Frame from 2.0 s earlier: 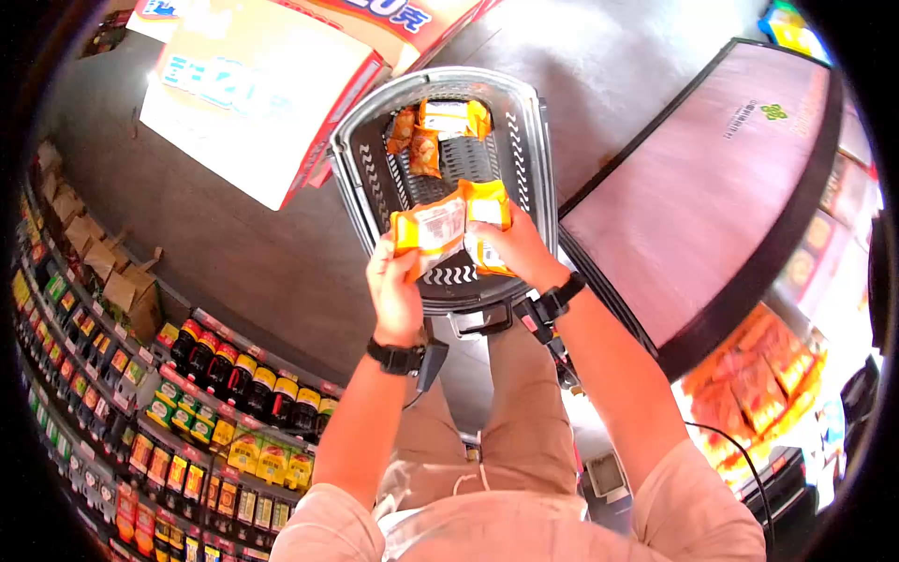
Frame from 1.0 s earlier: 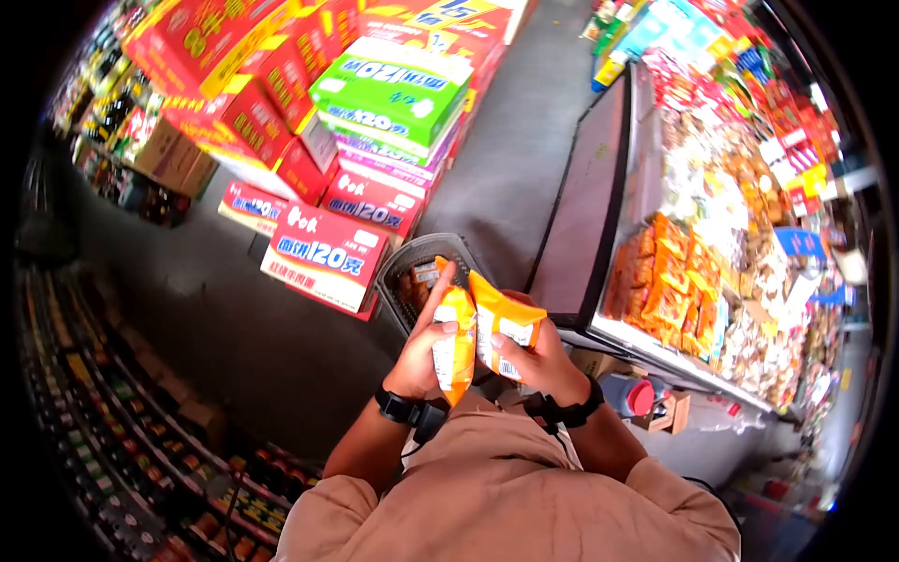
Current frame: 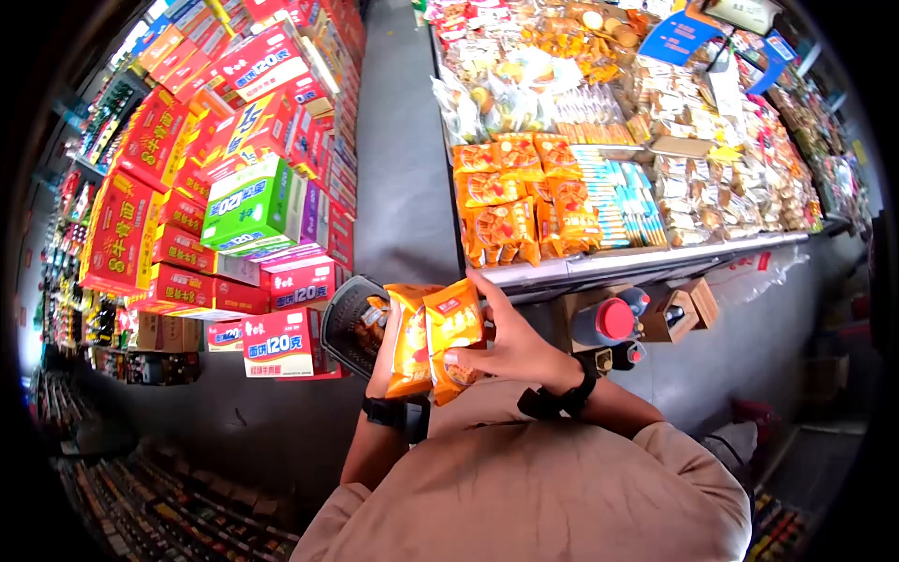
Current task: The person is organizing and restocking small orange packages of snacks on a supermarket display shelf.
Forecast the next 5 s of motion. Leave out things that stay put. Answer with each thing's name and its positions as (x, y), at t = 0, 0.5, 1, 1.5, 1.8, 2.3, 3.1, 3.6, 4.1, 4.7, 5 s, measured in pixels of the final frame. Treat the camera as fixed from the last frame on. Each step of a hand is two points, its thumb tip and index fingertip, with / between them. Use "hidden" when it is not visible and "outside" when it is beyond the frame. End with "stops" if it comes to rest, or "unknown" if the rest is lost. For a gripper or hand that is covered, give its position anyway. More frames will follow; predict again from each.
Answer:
orange snack bag: (407, 340) (463, 300) (513, 279) (491, 208) (489, 176) (473, 160) stops
orange snack bag: (455, 334) (508, 298) (551, 264) (527, 223) (528, 205) (567, 196) (523, 163) (520, 173) (519, 164) (515, 158) (515, 158)
orange snack bag: (499, 229) (499, 229) (499, 229) (499, 229) (499, 229) (499, 229) (499, 229) (499, 229) (499, 229) (502, 222) (519, 228)
left hand: (396, 294)/(443, 287) (468, 296)/(483, 276) (524, 209)/(543, 219) (505, 185)/(514, 183) (499, 148)/(516, 157) (464, 122)/(469, 134) (488, 147)/(469, 134) (490, 157)/(484, 131) (486, 144)/(476, 123) (507, 185)/(509, 189) (510, 173)/(523, 186)
right hand: (453, 355)/(468, 272) (495, 289)/(517, 233) (591, 242)/(544, 195) (543, 187)/(528, 172) (531, 165)/(528, 159) (570, 151)/(572, 159) (523, 129)/(527, 132) (516, 145)/(517, 142) (518, 137)/(518, 132) (564, 196)/(579, 157) (569, 228)/(577, 176)

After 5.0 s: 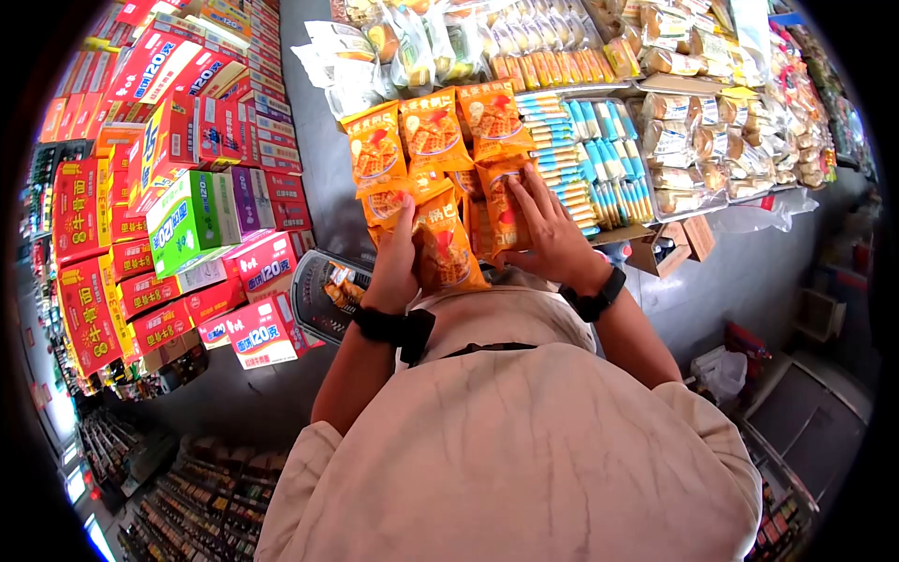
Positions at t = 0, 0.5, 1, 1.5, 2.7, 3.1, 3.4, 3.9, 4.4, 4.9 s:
orange snack bag: (442, 243) (466, 232) (452, 216) (464, 216) (461, 224) stops
left hand: (408, 195)/(436, 196) (416, 198)/(435, 197) (444, 202)/(413, 181) (477, 236)/(453, 182) (378, 380)/(391, 376) (347, 431)/(350, 428) (313, 369)/(318, 366) (365, 332)/(368, 332) (339, 311)/(343, 311) (334, 299)/(337, 299)
right hand: (504, 255)/(514, 175) (487, 270)/(475, 219) (472, 236)/(479, 212) (504, 202)/(499, 162) (426, 380)/(411, 383) (351, 431)/(350, 426) (359, 376)/(359, 371) (358, 315)/(362, 315) (353, 286)/(358, 284) (354, 305)/(360, 302)

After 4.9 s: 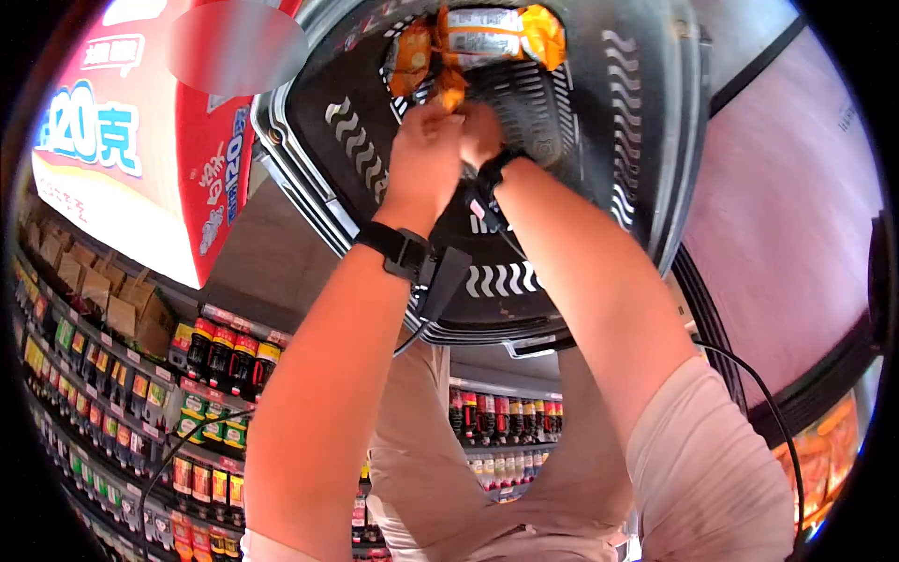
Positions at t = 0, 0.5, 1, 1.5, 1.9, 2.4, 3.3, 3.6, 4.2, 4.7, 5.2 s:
orange snack bag: (448, 90) (484, 144) (439, 213) (544, 470) outside outside hidden hidden hidden hidden hidden
orange snack bag: (500, 37) (500, 37) (541, 65) (623, 491) outside outside (752, 551) (758, 540) (758, 533) (757, 528) (760, 542)
left hand: (453, 112)/(443, 105) (515, 128)/(504, 122) (463, 210)/(454, 191) (569, 536)/(594, 468) outside outside unknown
right hand: (430, 123)/(443, 125) (535, 108)/(509, 118) (554, 101)/(554, 99) (668, 524)/(665, 500) outside outside outside/(771, 555) (757, 556)/(777, 543) (760, 547)/(777, 534) (760, 543)/(778, 527) (760, 555)/(779, 545)

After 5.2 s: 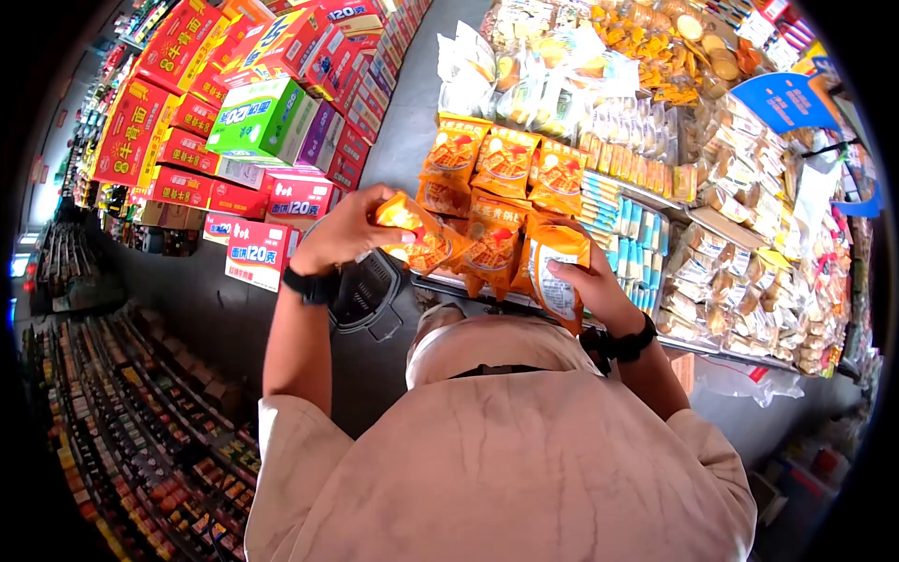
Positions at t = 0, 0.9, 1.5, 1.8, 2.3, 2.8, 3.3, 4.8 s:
orange snack bag: (421, 235) (434, 203) (442, 214) stops
orange snack bag: (555, 273) (518, 244) (500, 231) (585, 207) (555, 187) (554, 183) (548, 213) (535, 223)
left hand: (409, 233)/(406, 213) (457, 228)/(466, 186) (467, 221)/(470, 180) (470, 138)/(459, 107) (472, 155)/(462, 123) (475, 149)/(461, 117) (515, 218)/(529, 203) (516, 251)/(521, 213)
right hand: (548, 263)/(549, 220) (509, 229)/(522, 198) (494, 211)/(509, 193) (599, 186)/(591, 179) (568, 171)/(561, 161) (569, 164)/(563, 158) (569, 191)/(543, 173) (568, 203)/(557, 197)

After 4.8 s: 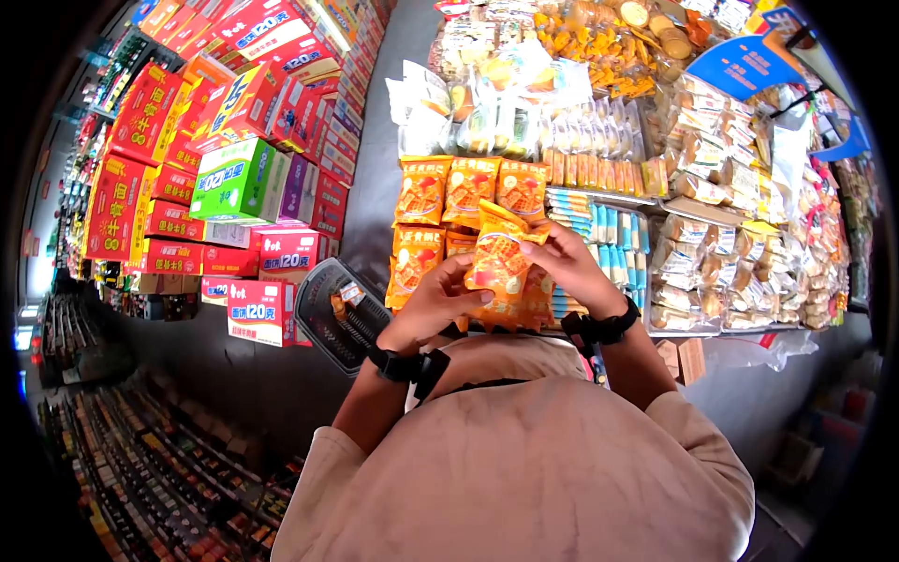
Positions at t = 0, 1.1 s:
orange snack bag: (501, 260) (505, 170)
left hand: (488, 290)/(487, 252) (479, 160)/(460, 146)
right hand: (530, 235)/(519, 229) (541, 172)/(546, 181)

